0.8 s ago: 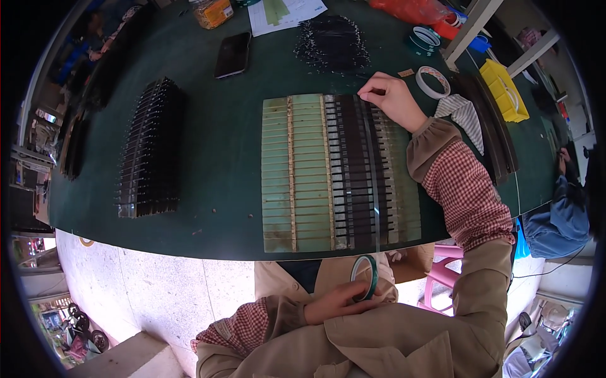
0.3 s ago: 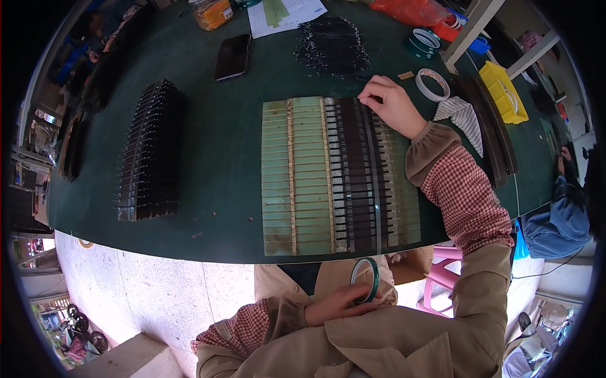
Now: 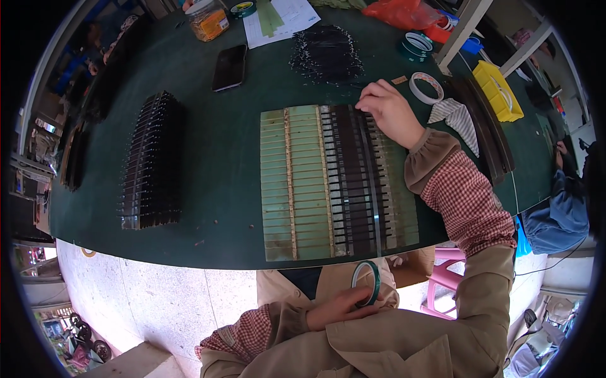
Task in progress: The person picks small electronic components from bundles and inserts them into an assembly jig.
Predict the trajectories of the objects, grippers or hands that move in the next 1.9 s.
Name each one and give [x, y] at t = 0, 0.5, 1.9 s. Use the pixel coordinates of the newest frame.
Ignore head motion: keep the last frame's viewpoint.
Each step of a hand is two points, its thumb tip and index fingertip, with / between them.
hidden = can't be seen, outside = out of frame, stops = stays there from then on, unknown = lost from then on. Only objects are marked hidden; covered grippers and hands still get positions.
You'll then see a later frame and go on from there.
right hand: [367, 110]/[359, 102] [379, 128]/[359, 116] [391, 155]/[365, 139]

